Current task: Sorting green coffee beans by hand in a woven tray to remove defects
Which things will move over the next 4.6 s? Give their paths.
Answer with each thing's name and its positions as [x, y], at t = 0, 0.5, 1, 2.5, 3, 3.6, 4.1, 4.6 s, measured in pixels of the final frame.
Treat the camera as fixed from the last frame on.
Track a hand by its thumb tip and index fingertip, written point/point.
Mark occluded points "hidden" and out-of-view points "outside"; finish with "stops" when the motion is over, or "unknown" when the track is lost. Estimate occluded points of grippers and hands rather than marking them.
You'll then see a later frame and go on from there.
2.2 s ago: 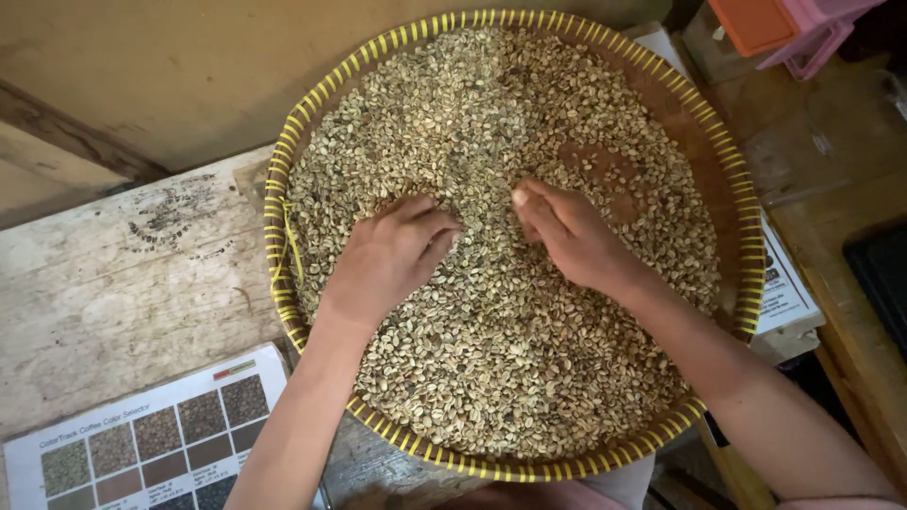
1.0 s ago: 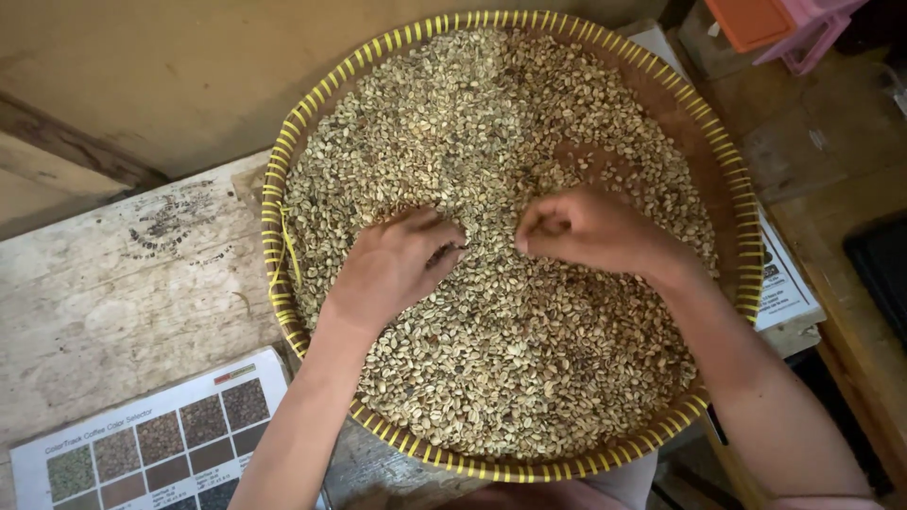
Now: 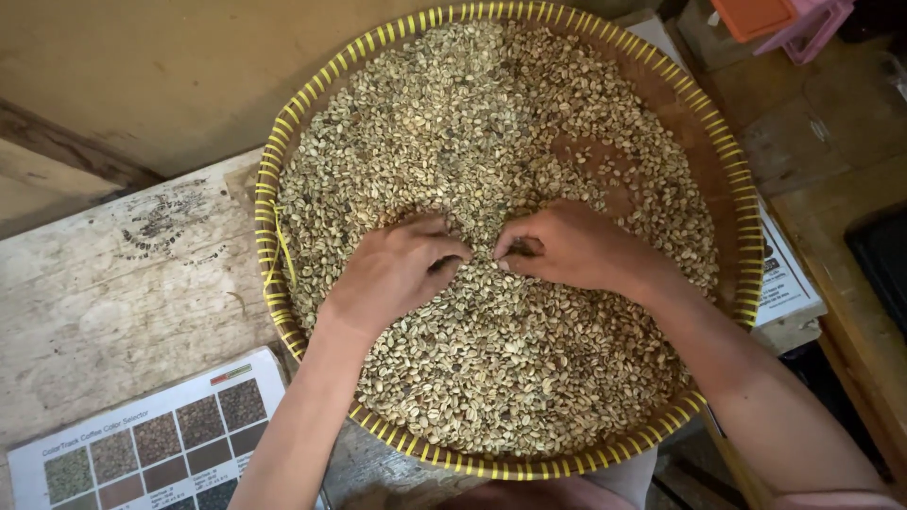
left hand: [452, 267]/[471, 258] [446, 265]/[467, 254] [447, 256]/[458, 252] [447, 268]/[463, 251] [448, 271]/[462, 255] [432, 252]/[433, 251] [421, 238]/[422, 229] [425, 244]/[434, 237]
right hand: [509, 264]/[494, 252] [520, 246]/[503, 235] [504, 290]/[490, 249] [493, 254]/[480, 249] [492, 252]/[482, 248] [479, 265]/[465, 260] [493, 238]/[483, 231] [503, 255]/[486, 250]

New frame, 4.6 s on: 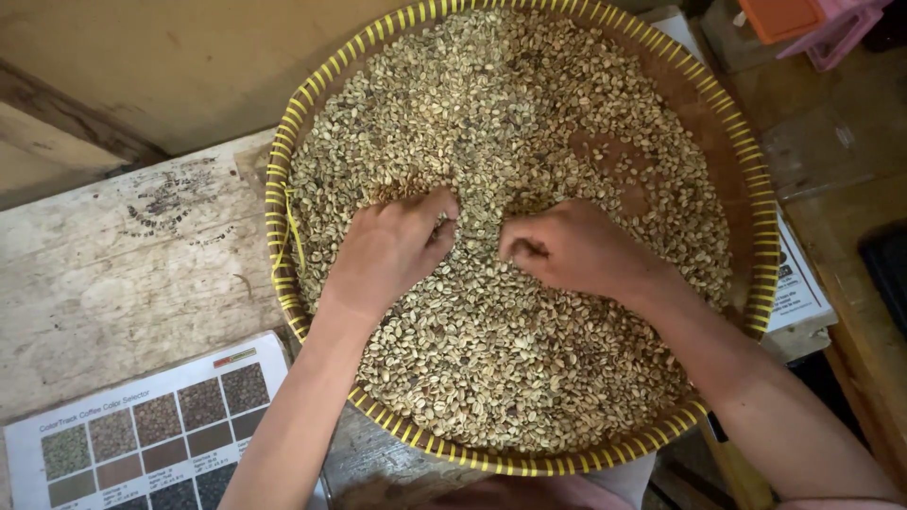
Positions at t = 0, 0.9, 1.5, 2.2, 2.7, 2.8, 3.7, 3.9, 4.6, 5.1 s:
small handful of dark coffee beans: hidden [531, 240] [528, 239] [524, 238] [513, 246] [515, 248] hidden hidden hidden hidden
left hand: [441, 234]/[450, 226] [466, 264]/[465, 244] [443, 228]/[449, 225] [459, 237]/[476, 234] [456, 239]/[475, 231] [457, 239]/[476, 231] [454, 243]/[476, 236] [452, 236]/[472, 235] [451, 233]/[462, 230] [459, 239]/[469, 234]
right hand: [518, 248]/[500, 243] [519, 246]/[502, 233] [504, 251]/[479, 224] [512, 235]/[494, 227] [500, 251]/[485, 243] [498, 253]/[484, 239] [510, 227]/[496, 226] [521, 220]/[512, 208] [522, 233]/[503, 220] [529, 232]/[513, 220]

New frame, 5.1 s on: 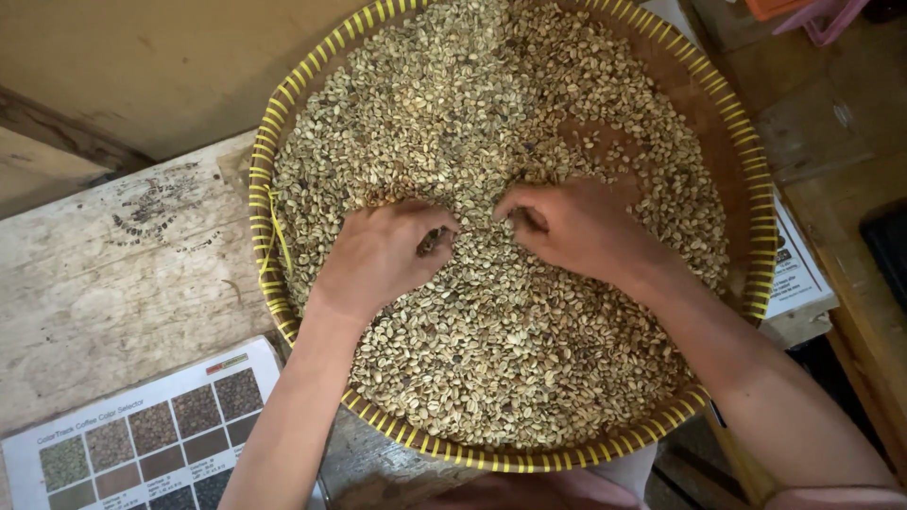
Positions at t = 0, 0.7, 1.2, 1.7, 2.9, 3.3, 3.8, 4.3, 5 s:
small handful of dark coffee beans: hidden [520, 240] [516, 235] [508, 237] [534, 234] [535, 234] [551, 201] [557, 206] [531, 225]
small handful of dark coffee beans: [429, 242] [445, 256] [433, 244] [434, 239] [434, 237] [435, 238] [434, 241] [436, 240] [426, 232]
left hand: [445, 236]/[456, 230] [469, 252]/[480, 243] [446, 241]/[460, 232] [444, 236]/[459, 225] [450, 239]/[456, 226] [450, 239]/[456, 225] [453, 237]/[474, 222] [456, 233]/[462, 225] [441, 230]/[449, 227]
right hand: [517, 226]/[501, 214] [510, 260]/[491, 243] [509, 243]/[489, 226] [495, 240]/[480, 230] [518, 217]/[486, 224] [516, 198]/[486, 219] [537, 177]/[506, 179] [544, 220]/[531, 209] [509, 254]/[481, 225]

